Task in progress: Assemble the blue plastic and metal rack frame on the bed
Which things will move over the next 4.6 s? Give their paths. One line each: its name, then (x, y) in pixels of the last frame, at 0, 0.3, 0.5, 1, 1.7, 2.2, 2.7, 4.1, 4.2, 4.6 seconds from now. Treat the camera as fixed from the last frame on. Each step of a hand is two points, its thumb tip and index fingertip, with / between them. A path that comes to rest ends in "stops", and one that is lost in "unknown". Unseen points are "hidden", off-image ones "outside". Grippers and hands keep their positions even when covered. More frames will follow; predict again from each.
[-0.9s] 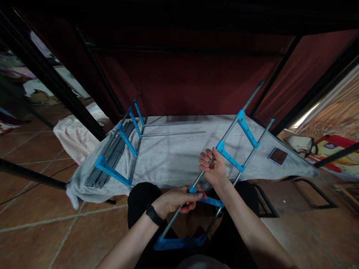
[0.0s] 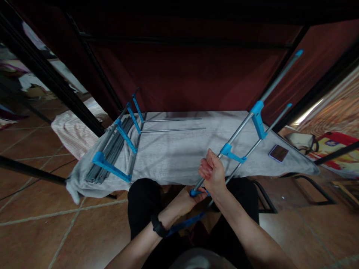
ladder-like rack side frame with blue crossbars: (231, 161) (227, 156) (226, 157) (218, 158) (202, 140) (205, 136) (193, 143) (189, 160) stops
left hand: (207, 195)/(206, 196) (204, 193)/(205, 195) (204, 193)/(204, 194) (194, 180)/(195, 187) (189, 172)/(195, 170) (194, 168)/(193, 171) (192, 132)/(189, 130) (182, 121)/(187, 130) (183, 122)/(188, 131) (187, 121)/(191, 133)
right hand: (209, 150)/(212, 167) (210, 150)/(212, 168) (210, 151)/(213, 168) (208, 147)/(206, 146) (245, 167)/(243, 175) (249, 159)/(246, 166) (233, 174)/(230, 174) (201, 161)/(202, 175) unknown

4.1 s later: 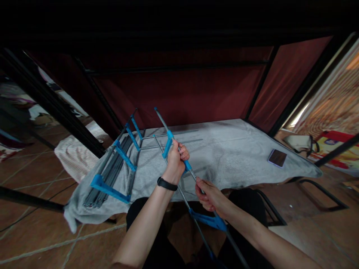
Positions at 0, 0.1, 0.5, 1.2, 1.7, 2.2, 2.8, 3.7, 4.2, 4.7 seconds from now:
ladder-like rack side frame with blue crossbars: (184, 176) (184, 176) (185, 178) (189, 174) (184, 180) (183, 181) (190, 175) (188, 179) (180, 157) (185, 155)
left hand: (175, 138)/(181, 146) (176, 139)/(181, 147) (178, 139)/(183, 149) (177, 133)/(186, 145) (186, 137)/(185, 151) (188, 140)/(185, 152) (191, 145)/(194, 156) (193, 150)/(196, 161) (173, 129)/(180, 141) (170, 130)/(175, 135)

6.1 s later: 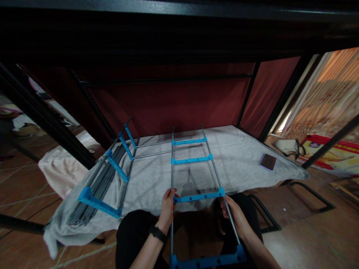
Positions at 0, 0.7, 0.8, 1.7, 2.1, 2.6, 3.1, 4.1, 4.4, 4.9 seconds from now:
ladder-like rack side frame with blue crossbars: (194, 170) (197, 164) (200, 169) (196, 186) (192, 189) (182, 187) (183, 185) (191, 193) (200, 170) (205, 162)
left hand: (177, 189)/(177, 191) (171, 184)/(174, 187) (173, 192)/(176, 195) (169, 186)/(173, 192) (165, 194)/(168, 200) (156, 194)/(160, 201) (161, 193)/(163, 199) (163, 204)/(168, 210) (169, 208)/(176, 210) (176, 207)/(179, 210)
right hand: (225, 198)/(223, 202) (222, 154)/(219, 155) (223, 151)/(220, 152) (214, 158)/(212, 159) (209, 160)/(207, 161) (210, 168)/(206, 170) (212, 179)/(209, 185) (219, 189)/(221, 199) (229, 172)/(230, 180) (210, 171)/(208, 167)

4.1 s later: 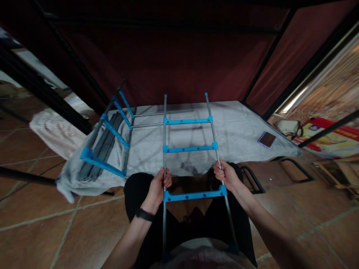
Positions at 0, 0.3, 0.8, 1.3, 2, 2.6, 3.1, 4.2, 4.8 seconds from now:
ladder-like rack side frame with blue crossbars: (192, 160) (202, 140) (209, 131) (219, 138) (217, 141) (193, 118) (190, 114) (167, 137) (167, 138)
left hand: (164, 168)/(169, 173) (170, 171)/(177, 173) (178, 170)/(180, 173) (185, 173)/(188, 173) (188, 174)/(189, 178) (167, 159)/(164, 170) (165, 138)/(169, 138) (141, 97)/(153, 108) (148, 96)/(157, 107)
right hand: (219, 158)/(219, 167) (232, 142)/(231, 151) (215, 139)/(212, 136) (201, 111)/(195, 122) (203, 115)/(198, 127) (230, 150)/(222, 160) (225, 143)/(219, 145) (208, 164)/(203, 170) (206, 167)/(203, 174)

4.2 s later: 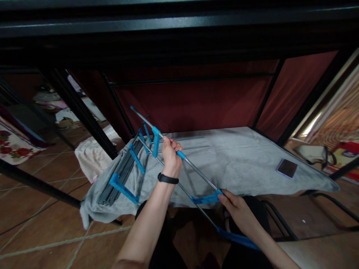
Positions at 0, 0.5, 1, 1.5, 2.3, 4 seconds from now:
ladder-like rack side frame with blue crossbars: (181, 166) (181, 167) (185, 165) (189, 179) (191, 174) (212, 142)
left hand: (164, 134)/(171, 142) (169, 133)/(174, 141) (171, 136)/(177, 141) (176, 143)/(185, 150) (186, 136)/(191, 141) unknown
right hand: (219, 195)/(215, 200) (218, 197)/(215, 206) (205, 179)/(204, 169) (195, 175)/(196, 181) (200, 167)/(204, 175) (219, 142)/(219, 141)

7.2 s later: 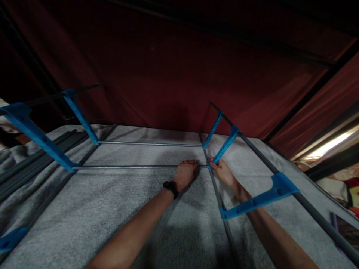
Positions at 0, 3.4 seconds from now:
ladder-like rack side frame with blue crossbars: (31, 153) (15, 164)
left hand: (195, 169)/(199, 168) (3, 228)/(0, 226)

